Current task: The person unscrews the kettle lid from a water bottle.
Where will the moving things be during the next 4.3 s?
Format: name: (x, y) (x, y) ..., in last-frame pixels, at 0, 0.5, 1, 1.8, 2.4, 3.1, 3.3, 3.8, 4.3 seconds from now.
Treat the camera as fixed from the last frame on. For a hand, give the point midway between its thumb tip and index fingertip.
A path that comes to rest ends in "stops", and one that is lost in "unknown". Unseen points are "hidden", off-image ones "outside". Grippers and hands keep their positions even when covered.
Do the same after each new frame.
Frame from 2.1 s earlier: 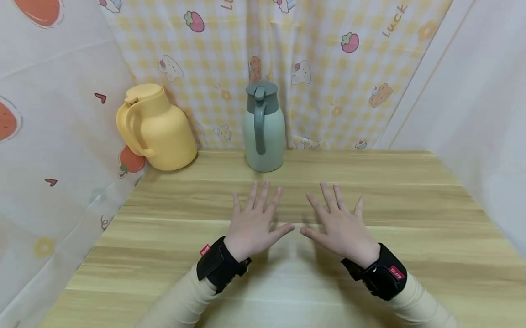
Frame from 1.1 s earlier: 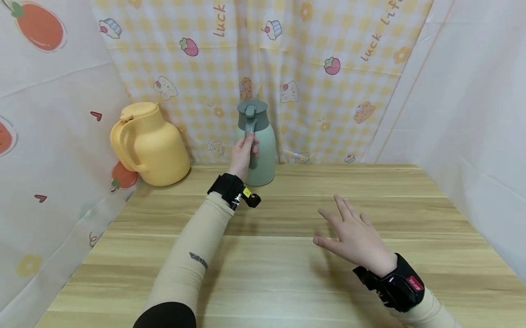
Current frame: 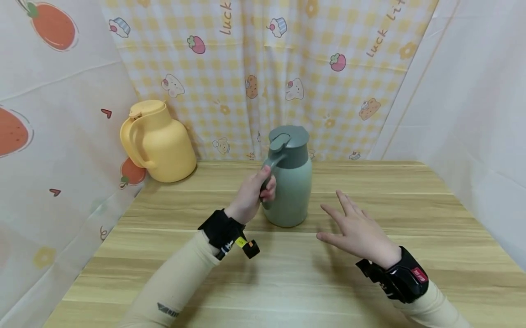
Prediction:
green thermos kettle: (288, 182) (293, 206) stops
gray-green kettle lid: (288, 137) (296, 156) stops
left hand: (264, 178) (257, 199) (256, 199) (257, 200) (256, 194) stops
right hand: (318, 221) (329, 195) (275, 157) (264, 160) (263, 158) (263, 163) (265, 165) (269, 166) (270, 154)

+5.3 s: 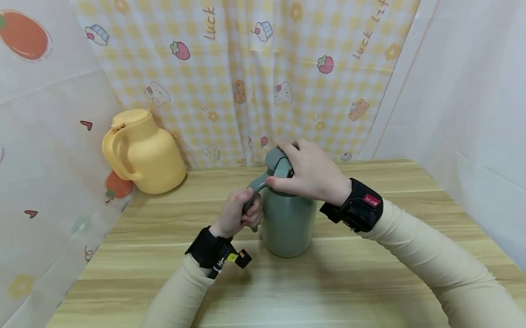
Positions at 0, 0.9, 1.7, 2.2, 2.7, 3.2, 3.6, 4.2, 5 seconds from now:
left hand: (245, 202) (245, 202) (244, 202) (245, 202) (245, 201) (244, 203) (244, 198) (243, 191) (242, 194)
right hand: (268, 161) (269, 162) (276, 163) (275, 163) (275, 162) (266, 160) (267, 159) (270, 159) (256, 165)

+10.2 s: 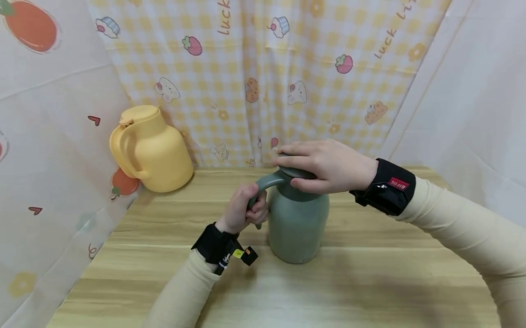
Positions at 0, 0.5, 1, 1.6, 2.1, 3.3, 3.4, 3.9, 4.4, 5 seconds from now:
green thermos kettle: (297, 214) (299, 213) (301, 212) (305, 205) (296, 201) (296, 202) (296, 201) (299, 202) (302, 204) (302, 205)
gray-green kettle lid: (298, 164) (302, 160) (306, 159) (311, 154) (301, 154) (299, 154) (299, 153) (301, 152) (304, 154) (305, 154)
left hand: (250, 199) (252, 199) (260, 204) (299, 216) (332, 220) (281, 184) (281, 184) (286, 187) (283, 186) (300, 146)
right hand: (278, 173) (328, 179) (313, 213) (323, 196) (312, 203) (311, 200) (313, 199) (327, 191) (334, 185) (333, 186)

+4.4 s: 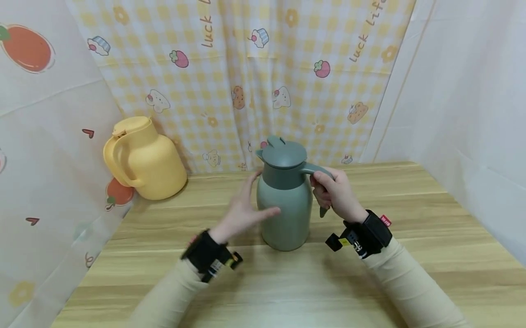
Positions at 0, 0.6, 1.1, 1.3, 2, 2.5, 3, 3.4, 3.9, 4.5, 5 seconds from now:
gray-green kettle lid: (284, 153) (285, 154) (285, 155) (287, 154) (285, 154) (287, 153) (288, 153) (293, 153) (295, 153) (291, 153) (285, 151)
left hand: (267, 185) (278, 146) (286, 156) (287, 156) (289, 154) (293, 154) (296, 154) (300, 157) (293, 160) (284, 154) (276, 152)
right hand: (312, 181) (312, 182) (313, 180) (315, 180) (316, 180) (318, 179) (319, 181) (319, 185) (319, 185) (321, 195) (301, 200)

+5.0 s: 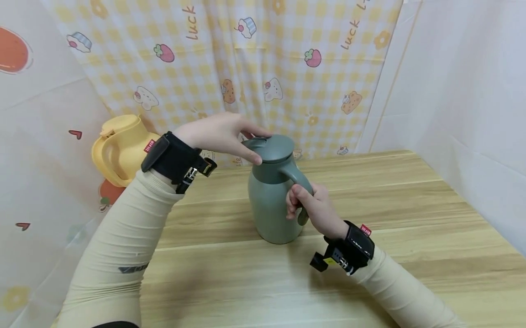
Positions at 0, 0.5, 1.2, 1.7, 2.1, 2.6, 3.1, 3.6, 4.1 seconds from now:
green thermos kettle: (276, 195) (276, 193) (276, 192) (278, 194) (279, 194) (275, 194) (276, 191) (276, 190) (286, 189)
left hand: (264, 148) (268, 149) (267, 159) (279, 160) (255, 160) (314, 206) (310, 211) (302, 220) (275, 211)
right hand: (292, 196) (297, 196) (296, 194) (295, 194) (302, 178) (256, 143) (244, 151) (245, 152) (259, 153)

